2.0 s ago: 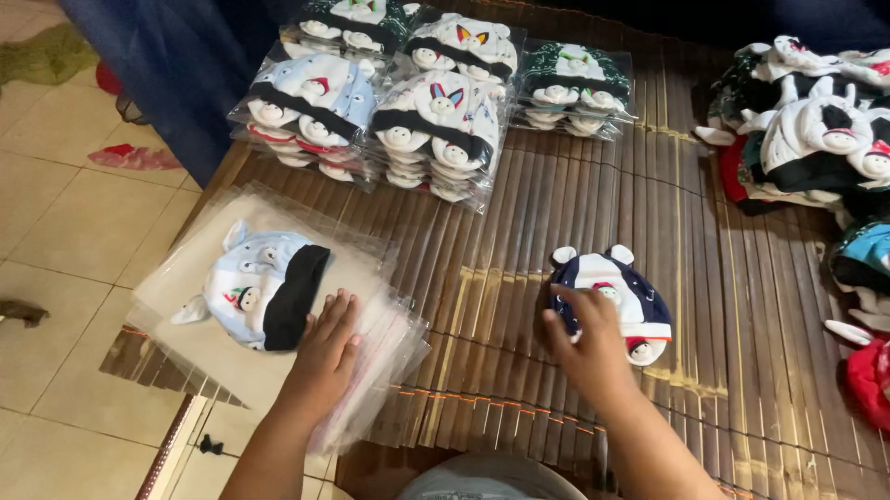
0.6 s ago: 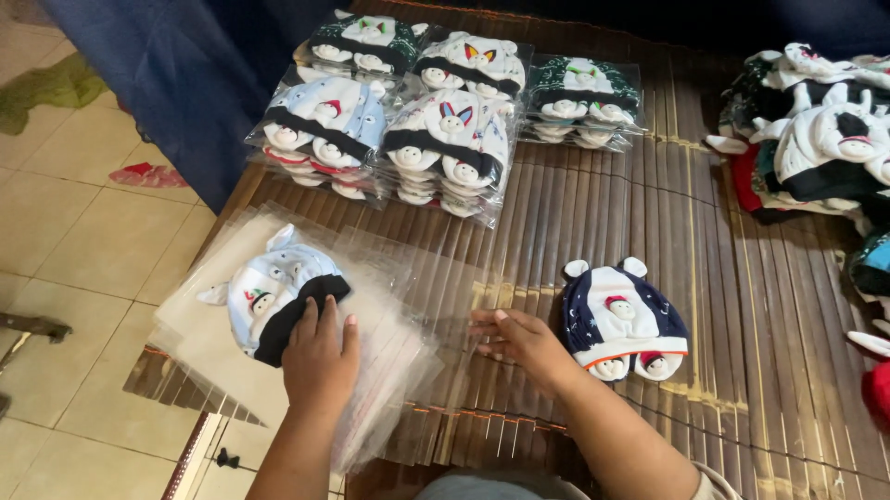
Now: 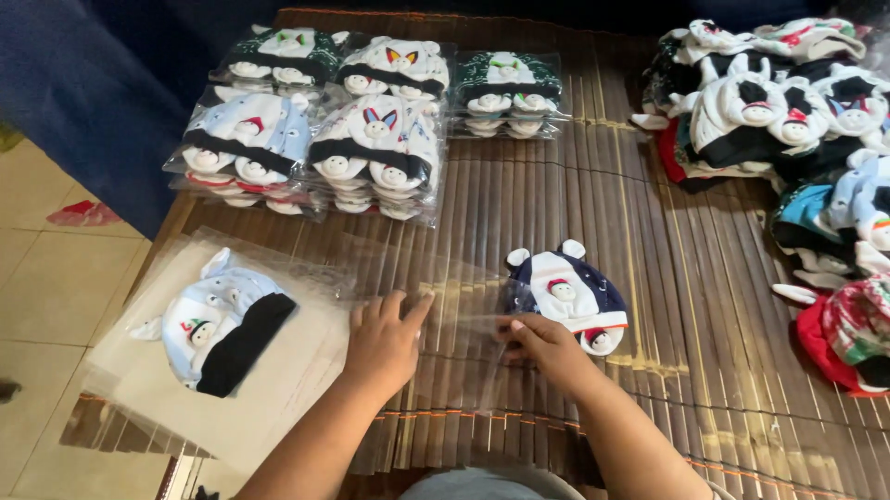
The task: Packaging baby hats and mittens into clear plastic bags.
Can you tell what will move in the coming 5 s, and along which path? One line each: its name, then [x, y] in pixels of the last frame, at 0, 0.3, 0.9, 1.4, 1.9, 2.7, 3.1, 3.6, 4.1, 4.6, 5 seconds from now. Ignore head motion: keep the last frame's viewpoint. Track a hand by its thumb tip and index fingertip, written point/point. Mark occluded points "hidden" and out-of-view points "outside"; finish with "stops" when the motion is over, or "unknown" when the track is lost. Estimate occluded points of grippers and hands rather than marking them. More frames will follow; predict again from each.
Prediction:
navy and white baby hat with matching mittens: [567, 297] [567, 297] [565, 305] [589, 309] [604, 310] [580, 294] [575, 295] [599, 293] [645, 281] stops
clear plastic bag: [431, 317] [445, 306] [454, 314] [467, 310] [459, 301] [459, 301] [459, 301] [494, 318] [546, 273] [542, 255] [542, 249]
left hand: [411, 336]/[427, 300] [460, 324]/[438, 310] [491, 336]/[467, 295] [519, 360]/[519, 315] [548, 345]/[586, 326] [577, 334]/[568, 341] [569, 343]/[565, 327] [525, 376]/[503, 322] [560, 360]/[554, 312] [546, 361]/[538, 319] [543, 332]/[534, 318]
right hand: [517, 323]/[500, 318] [567, 328]/[555, 316] [589, 311]/[623, 318] [613, 317]/[645, 297] [618, 316]/[659, 299] [586, 353]/[590, 306] [575, 346]/[577, 314] [626, 350]/[628, 310] [653, 332]/[674, 301] stops

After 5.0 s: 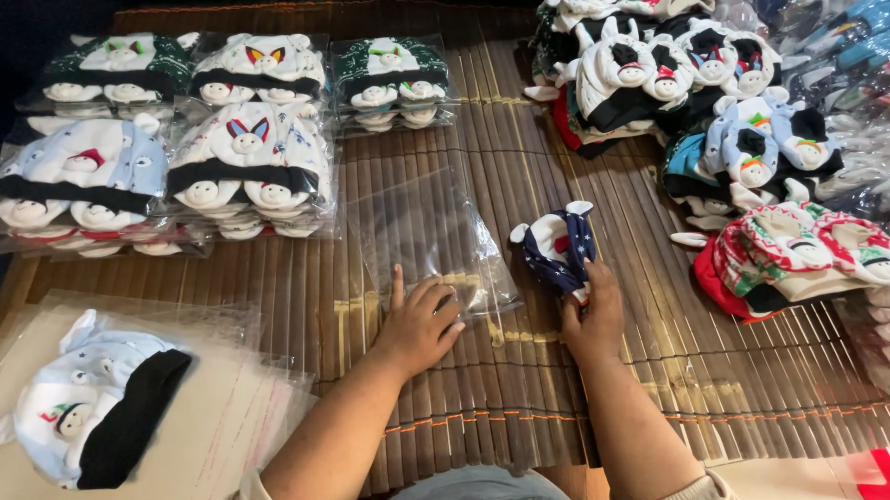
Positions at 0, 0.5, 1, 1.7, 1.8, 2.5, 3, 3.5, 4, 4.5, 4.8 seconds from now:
navy and white baby hat with matching mittens: [558, 250] [565, 251] [480, 343] [490, 305] [485, 306] [474, 277] [457, 285] [453, 287] [449, 285] [448, 286] [443, 276]
clear plastic bag: [431, 250] [424, 235] [415, 229] [403, 231] [399, 231] [421, 242] [428, 279] [425, 282] [413, 286] [415, 284] [409, 273]
left hand: [463, 324]/[453, 312] [446, 298]/[445, 293] [437, 290]/[436, 287] [452, 315]/[453, 281] [445, 306]/[453, 283] [490, 335]/[509, 297] [502, 352]/[509, 311] [504, 366]/[514, 328] [494, 361]/[502, 321] [496, 366]/[510, 329] [497, 364]/[510, 330]
right hand: [569, 298]/[582, 267] [579, 294]/[595, 264] [532, 370]/[513, 328] [516, 336]/[516, 295] [512, 339]/[517, 296] [493, 332]/[518, 301] [482, 333]/[505, 285] [498, 333]/[488, 307] [483, 352]/[491, 308] [473, 353]/[463, 308] [448, 334]/[435, 308]

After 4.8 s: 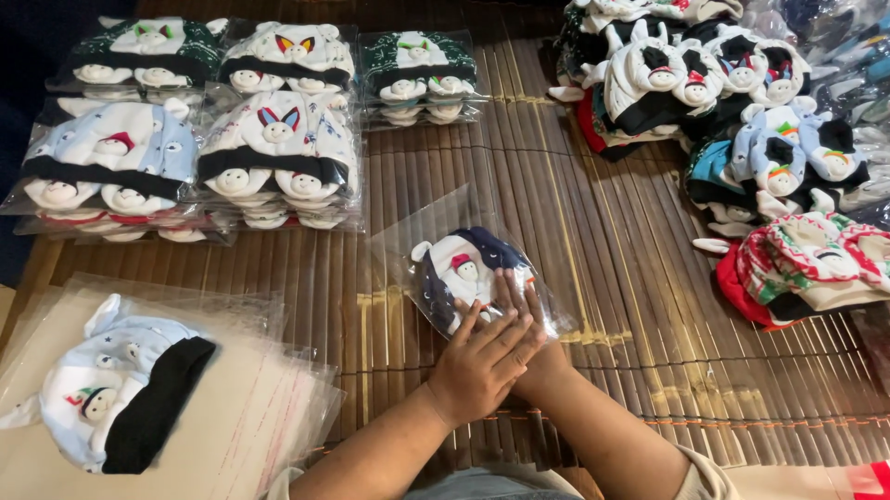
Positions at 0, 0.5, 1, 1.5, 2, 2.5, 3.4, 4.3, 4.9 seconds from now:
navy and white baby hat with matching mittens: [469, 275] [445, 250] [443, 256] [447, 258] [441, 257] [455, 255] [478, 268] [486, 274] [477, 276]
clear plastic bag: [464, 272] [460, 268] [458, 272] [467, 278] [460, 279] [473, 281] [480, 299] [491, 307] [485, 311]
left hand: [525, 366]/[541, 333] [521, 362]/[536, 327] [519, 362]/[536, 329] [522, 381]/[530, 328] [408, 308]/[381, 281] [410, 298]/[390, 257] [480, 282]/[473, 233] [465, 267]/[457, 228] [422, 338]/[410, 346]
right hand: [470, 333]/[460, 306] [449, 306]/[437, 272] [444, 326]/[430, 295] [532, 385]/[508, 363] [543, 272]/[539, 275] [547, 289]/[546, 290] [486, 276]/[484, 238] [524, 264]/[537, 227] [556, 324]/[557, 323]

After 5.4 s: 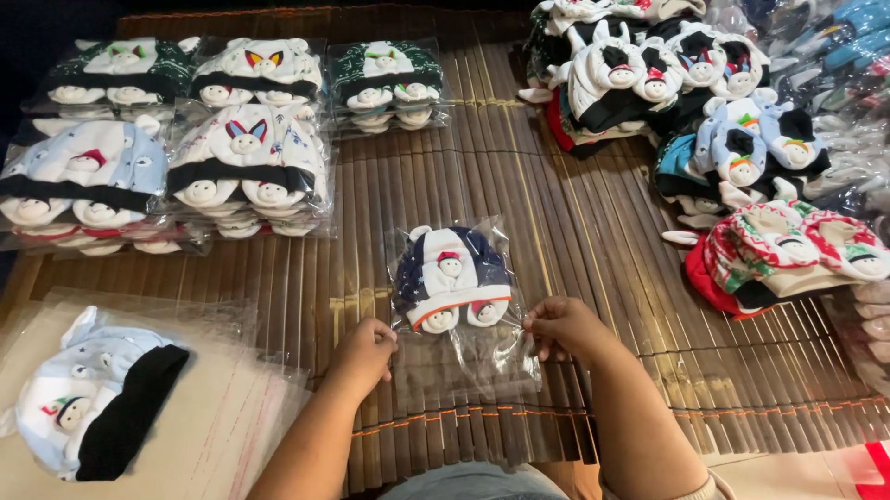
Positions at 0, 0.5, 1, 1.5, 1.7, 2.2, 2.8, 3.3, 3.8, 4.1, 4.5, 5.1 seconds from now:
clear plastic bag: [460, 308] [462, 304] [464, 305] [458, 304] [457, 304] [458, 307] [460, 309] [458, 295] [460, 278] stops
left hand: [393, 342]/[395, 345] [394, 331]/[397, 330] [398, 330]/[399, 330] [391, 326]/[397, 324] [390, 323]/[395, 322] [399, 334]/[397, 332] [398, 338]/[397, 337] [389, 326]/[399, 323] [393, 307]/[394, 312] [397, 327]/[396, 326] [404, 342]/[402, 338] [388, 322]/[384, 300]
right hand: [530, 325]/[531, 322] [530, 325]/[528, 321] [526, 321]/[527, 320] [527, 313]/[527, 311] [532, 309]/[529, 309] [525, 320]/[522, 319] [525, 330]/[522, 328] [536, 316]/[534, 314] [541, 305]/[539, 297] [527, 322]/[526, 315] [525, 326]/[524, 322] [532, 313]/[544, 318]

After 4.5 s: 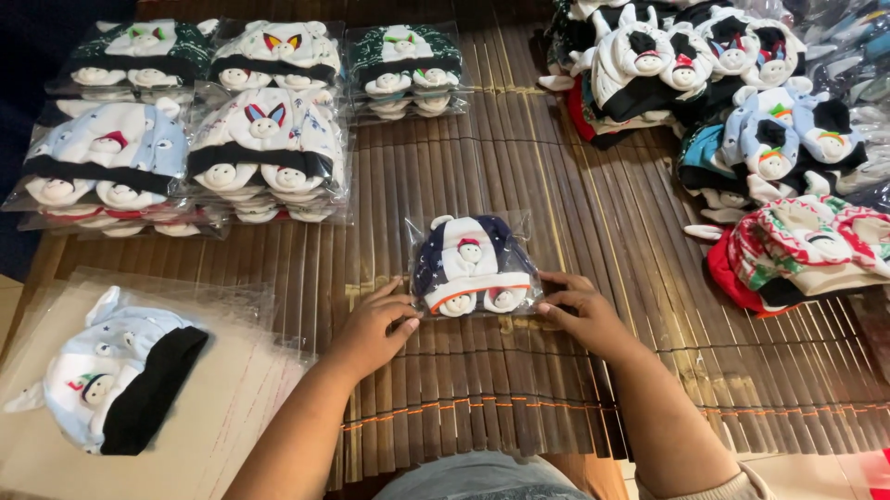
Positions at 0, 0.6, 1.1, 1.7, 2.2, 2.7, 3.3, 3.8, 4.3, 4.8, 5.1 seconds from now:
left hand: [419, 323]/[416, 319] [403, 302]/[400, 281] [475, 253]/[466, 212] [471, 256]/[464, 222] [471, 255]/[464, 222] [471, 258]/[464, 225] [471, 260]/[462, 224] [470, 260]/[461, 221] [461, 251]/[449, 214] [422, 239]/[428, 214] [448, 262]/[434, 231]
right hand: [540, 311]/[539, 308] [548, 299]/[560, 305] [483, 248]/[486, 218] [480, 252]/[482, 217] [480, 251]/[482, 220] [479, 252]/[482, 222] [479, 255]/[480, 223] [480, 255]/[481, 221] [479, 253]/[488, 220] [497, 243]/[497, 213] [472, 290]/[474, 243]

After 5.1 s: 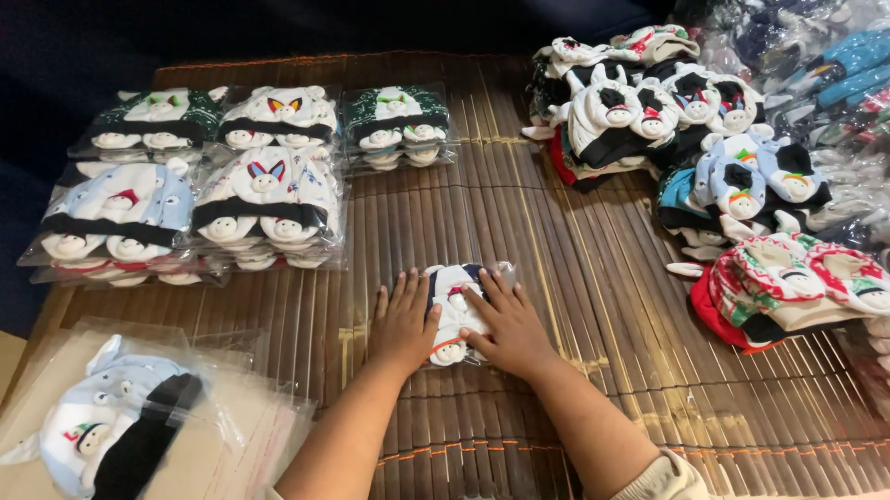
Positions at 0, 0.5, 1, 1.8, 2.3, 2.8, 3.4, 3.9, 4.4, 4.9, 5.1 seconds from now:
navy and white baby hat with matching mittens: [458, 311] [457, 316] [458, 333] [487, 320] [514, 265] [451, 110] [406, 107] stops
clear plastic bag: [459, 312] [460, 319] [461, 335] [489, 321] [515, 267] [454, 111] [409, 109] [398, 106] stops
left hand: [439, 307]/[425, 276] [394, 316]/[383, 334] [420, 331]/[425, 328] [438, 321]/[436, 301] [416, 293]/[410, 267] [423, 296]/[413, 264] [422, 303]/[413, 268] [419, 304]/[408, 265] [418, 305]/[410, 266] [407, 299]/[403, 268] [407, 300]/[404, 269]
right hand: [463, 334]/[463, 288] [464, 375]/[455, 314] [466, 394]/[457, 340] [539, 336]/[531, 322] [554, 274]/[559, 257] [492, 107]/[491, 96] [438, 95]/[456, 75] [378, 120]/[385, 101] [370, 148]/[376, 115] [671, 290]/[681, 248] [791, 326]/[806, 271]

